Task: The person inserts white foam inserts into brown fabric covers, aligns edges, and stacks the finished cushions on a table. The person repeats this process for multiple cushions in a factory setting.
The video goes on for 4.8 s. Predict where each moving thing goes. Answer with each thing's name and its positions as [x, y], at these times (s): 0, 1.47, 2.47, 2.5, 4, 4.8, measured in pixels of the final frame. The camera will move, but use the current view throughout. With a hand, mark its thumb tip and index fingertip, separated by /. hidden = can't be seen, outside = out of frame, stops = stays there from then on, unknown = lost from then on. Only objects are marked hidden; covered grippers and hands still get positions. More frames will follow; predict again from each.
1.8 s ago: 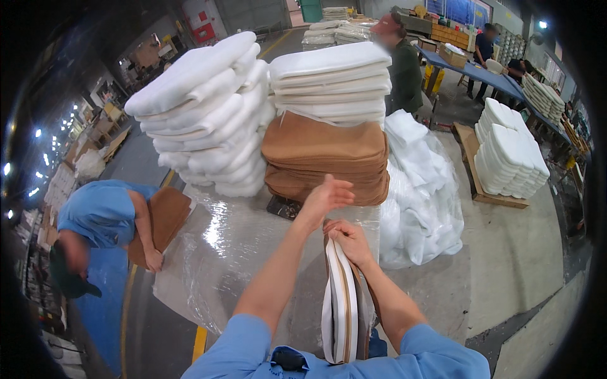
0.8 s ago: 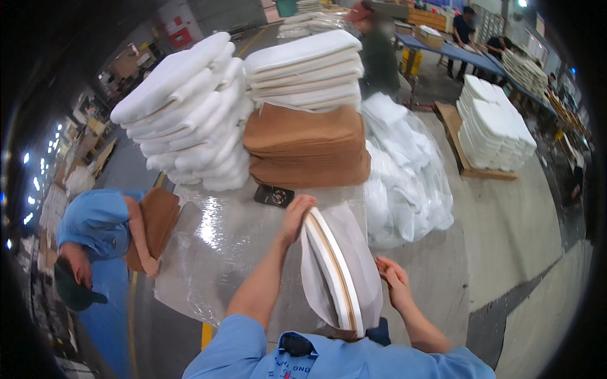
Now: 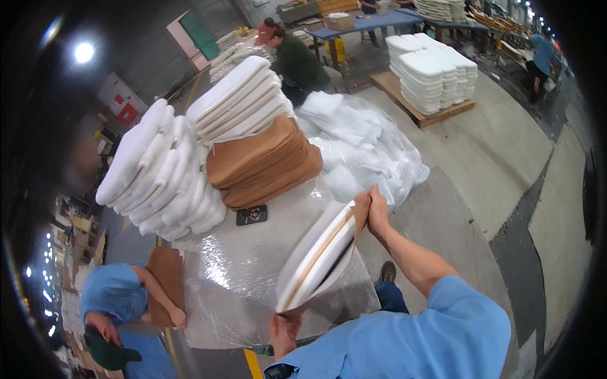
brown fabric cushion with white foam insert: [321, 258] [342, 255] [348, 254] [348, 253] [319, 244] [322, 250]
left hand: [278, 316]/[280, 310] [333, 187]/[332, 185] [333, 196]/[334, 197] [333, 195]/[334, 196] [243, 230]/[249, 223] [262, 209]/[271, 204]
right hand: [375, 182]/[356, 197] [346, 190]/[348, 199] [343, 200]/[346, 208] [346, 193]/[347, 203] [395, 249]/[392, 249] [293, 206]/[288, 194]

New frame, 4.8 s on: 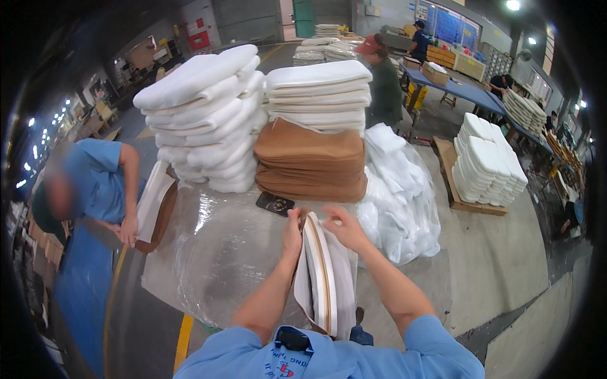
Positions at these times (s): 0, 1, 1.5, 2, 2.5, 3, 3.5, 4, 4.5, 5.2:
brown fabric cushion with white foam insert: [324, 275] [322, 272] [321, 277] [352, 281] [319, 298] [321, 328] [324, 327] [321, 330] [313, 334] [309, 335]
left hand: [291, 208]/[298, 206] [289, 163]/[308, 168] [317, 177]/[335, 186] [302, 302]/[315, 304] [247, 289]/[257, 293] [258, 327]/[263, 328] [319, 303]/[312, 296] [316, 303]/[307, 301] [298, 301]/[291, 306] [280, 307]/[270, 311]
right hand: [324, 222]/[324, 209] [305, 213]/[301, 215] [313, 224]/[311, 226] [401, 227]/[388, 227] [393, 269]/[373, 273] [383, 292]/[372, 300] [354, 288]/[359, 286] [345, 306]/[349, 304] [338, 294]/[335, 302] [333, 292]/[334, 300]

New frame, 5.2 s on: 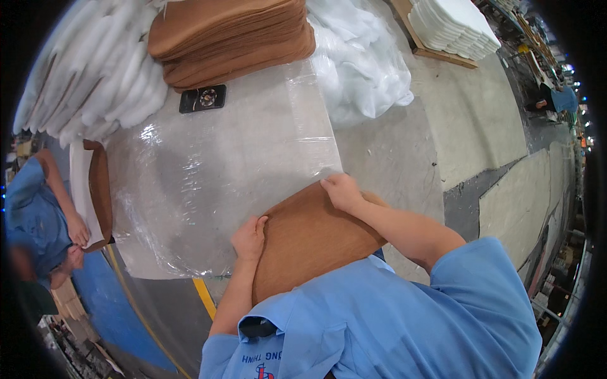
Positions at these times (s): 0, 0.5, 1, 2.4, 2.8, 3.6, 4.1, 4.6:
brown fabric cushion with white foam insert: [311, 239] [316, 231] [355, 136] [319, 230] [321, 238] [328, 235] [334, 240] [325, 225]
left hand: [266, 217]/[257, 225] [247, 259]/[262, 258] [300, 240]/[298, 216] [296, 203]/[288, 205] [286, 199]/[279, 207] [293, 264]/[247, 254] [272, 252]/[252, 258] [245, 259]/[245, 250]
right hand: [320, 178]/[324, 187] [388, 243]/[388, 238] [397, 183]/[389, 147] [307, 188]/[308, 180] [304, 187]/[308, 185] [356, 222]/[371, 173] [346, 187]/[370, 178] [388, 146]/[369, 153]

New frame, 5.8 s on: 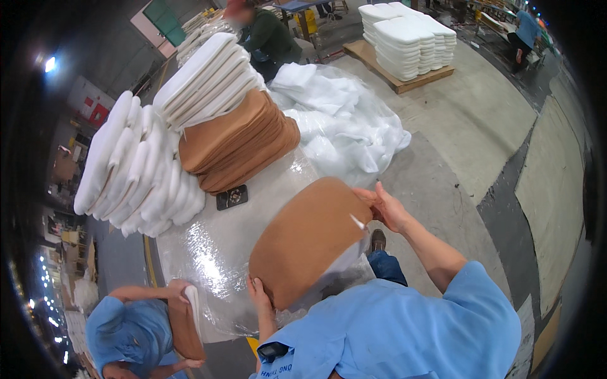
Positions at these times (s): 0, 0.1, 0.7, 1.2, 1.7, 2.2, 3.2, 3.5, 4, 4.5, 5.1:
brown fabric cushion with white foam insert: [309, 242] [308, 244] [293, 248] [308, 250] [320, 223] [318, 217] [295, 225] [309, 225] [308, 230] [315, 240] [323, 232]
left hand: [254, 274]/[254, 267] [259, 272]/[261, 265] [272, 274]/[278, 270] [267, 286]/[276, 283] [267, 289]/[281, 275] [282, 273]/[278, 263] [287, 273]/[278, 258] [326, 287]/[330, 279] [257, 190]/[247, 186] [265, 260]/[254, 260] [280, 258]/[262, 248]
right hand: [377, 181]/[351, 193] [376, 182]/[344, 196] [345, 237]/[326, 221] [346, 182]/[344, 170] [367, 150]/[358, 155] [368, 154]/[361, 158] [314, 217]/[319, 198] [321, 229]/[319, 206] [356, 228]/[359, 208] [328, 193]/[331, 176] [321, 288]/[310, 281]

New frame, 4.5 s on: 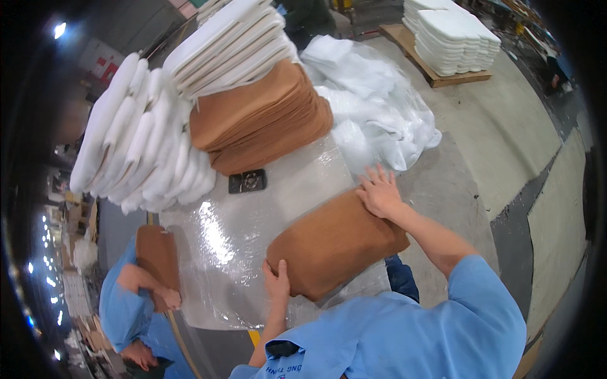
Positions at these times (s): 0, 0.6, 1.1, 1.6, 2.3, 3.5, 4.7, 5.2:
brown fabric cushion with white foam insert: [336, 244] [347, 238] [339, 246] [329, 256] [344, 282] [352, 281] [331, 254] [338, 247]
left hand: [280, 259]/[266, 255] [296, 260]/[278, 248] [333, 260]/[322, 240] [251, 288]/[266, 281] [326, 291]/[326, 278] [316, 259]/[312, 266] [248, 280]/[268, 269] [287, 268]/[268, 264]
right hand: [358, 195]/[363, 176] [336, 298]/[326, 288] [360, 240]/[355, 218] [407, 186]/[393, 199] [369, 269]/[363, 258] [359, 231]/[366, 232] [365, 176]/[373, 171] [317, 274]/[305, 252]

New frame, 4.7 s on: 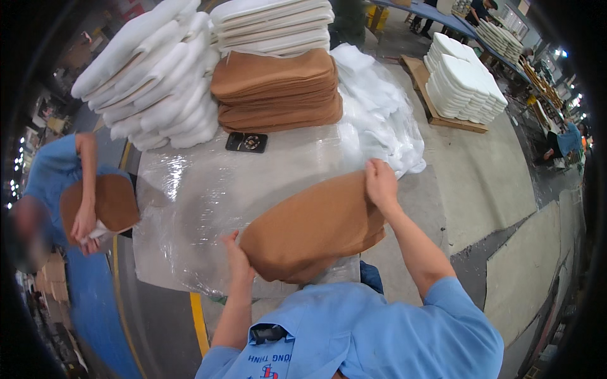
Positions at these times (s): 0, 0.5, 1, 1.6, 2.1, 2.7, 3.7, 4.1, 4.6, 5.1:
brown fabric cushion with white foam insert: [315, 227] [320, 225] [315, 227] [322, 237] [339, 315] outside hidden outside stops
left hand: [224, 234]/[244, 230] [264, 234]/[244, 226] [289, 240]/[277, 225] [288, 270]/[274, 281] [346, 357]/[330, 349] outside unknown
right hand: [365, 164]/[371, 165] [293, 246]/[287, 221] [342, 191]/[345, 169] [338, 182]/[334, 180] [333, 272]/[332, 270] [328, 374]/[329, 368] outside outside stops

